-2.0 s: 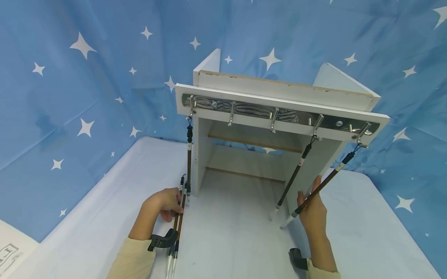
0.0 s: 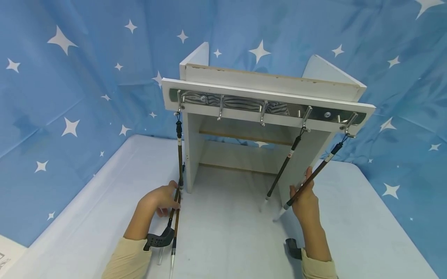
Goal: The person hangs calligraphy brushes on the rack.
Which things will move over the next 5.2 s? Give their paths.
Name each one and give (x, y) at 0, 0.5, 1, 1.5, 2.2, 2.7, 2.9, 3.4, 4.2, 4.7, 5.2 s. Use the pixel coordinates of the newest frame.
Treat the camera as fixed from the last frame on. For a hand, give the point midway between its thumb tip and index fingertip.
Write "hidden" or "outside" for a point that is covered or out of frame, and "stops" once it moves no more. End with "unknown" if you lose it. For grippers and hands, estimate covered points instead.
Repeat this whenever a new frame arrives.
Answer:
brown calligraphy brush with black ends: (173, 209) (177, 212) (169, 195) (151, 145) (180, 156) (189, 164) (190, 163) (191, 165) (186, 173) (184, 166) (187, 167)
left hand: (182, 197) (183, 197) (172, 177) (154, 148) (180, 166) (187, 175) (187, 175) (189, 176) (182, 184) stops

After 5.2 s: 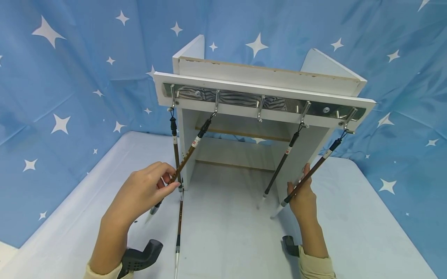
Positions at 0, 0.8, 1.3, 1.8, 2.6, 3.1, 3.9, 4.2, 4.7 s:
brown calligraphy brush with black ends: (182, 165) (184, 167) (185, 167) (186, 168) (182, 166) (180, 165) (201, 165) (204, 161) (205, 160)
left hand: (177, 183) (180, 184) (182, 183) (185, 184) (182, 181) (179, 178) (202, 176) (205, 172) (209, 173)

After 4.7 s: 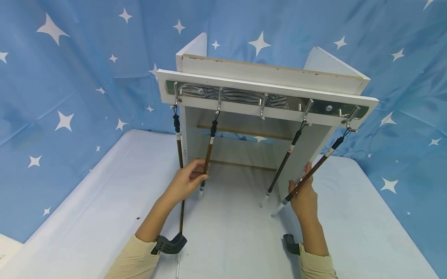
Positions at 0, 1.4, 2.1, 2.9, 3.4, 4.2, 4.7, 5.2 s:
brown calligraphy brush with black ends: (207, 158) (221, 152) stops
slim reddish-brown calligraphy brush: (182, 219) (166, 220) (159, 215) (157, 200) (158, 191) (226, 166) (238, 169) (236, 172)
left hand: (211, 171) (191, 205) (164, 205) (163, 187) (164, 175) (223, 165) (238, 167) (240, 168)

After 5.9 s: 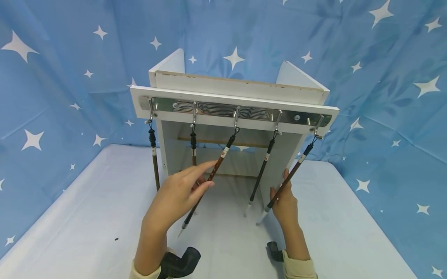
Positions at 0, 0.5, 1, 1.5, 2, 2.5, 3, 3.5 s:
slim reddish-brown calligraphy brush: (208, 181) (209, 181) (211, 182) (214, 182) (216, 181) (217, 180) (218, 181) (220, 177)

